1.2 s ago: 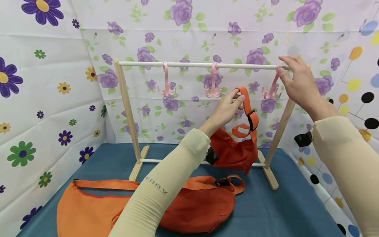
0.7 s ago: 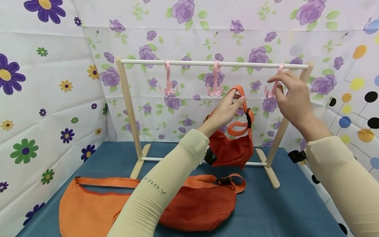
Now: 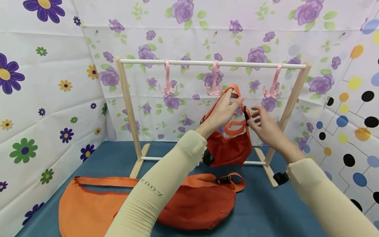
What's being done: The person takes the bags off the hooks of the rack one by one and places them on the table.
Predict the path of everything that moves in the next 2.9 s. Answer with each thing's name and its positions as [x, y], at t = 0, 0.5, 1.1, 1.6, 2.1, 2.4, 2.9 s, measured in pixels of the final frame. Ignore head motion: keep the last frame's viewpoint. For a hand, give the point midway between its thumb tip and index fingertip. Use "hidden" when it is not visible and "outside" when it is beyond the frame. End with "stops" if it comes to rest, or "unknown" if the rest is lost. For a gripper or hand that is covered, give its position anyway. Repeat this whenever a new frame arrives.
dark orange sling bag: [228, 145] [224, 150] [216, 148] [216, 142] [221, 142] [224, 138] [230, 136]
left hand: [238, 96] [233, 99] [214, 96] [196, 109] [186, 130] [184, 132] [188, 132]
right hand: [244, 115] [234, 132] [234, 130] [237, 117] [238, 111] [243, 107] [255, 108]

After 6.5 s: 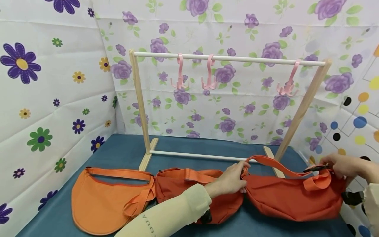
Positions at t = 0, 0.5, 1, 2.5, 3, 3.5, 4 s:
dark orange sling bag: [294, 196] [296, 203] [293, 206] [302, 212] [301, 212] stops
left hand: [245, 173] [248, 181] [249, 178] [252, 187] [250, 193] [250, 188] unknown

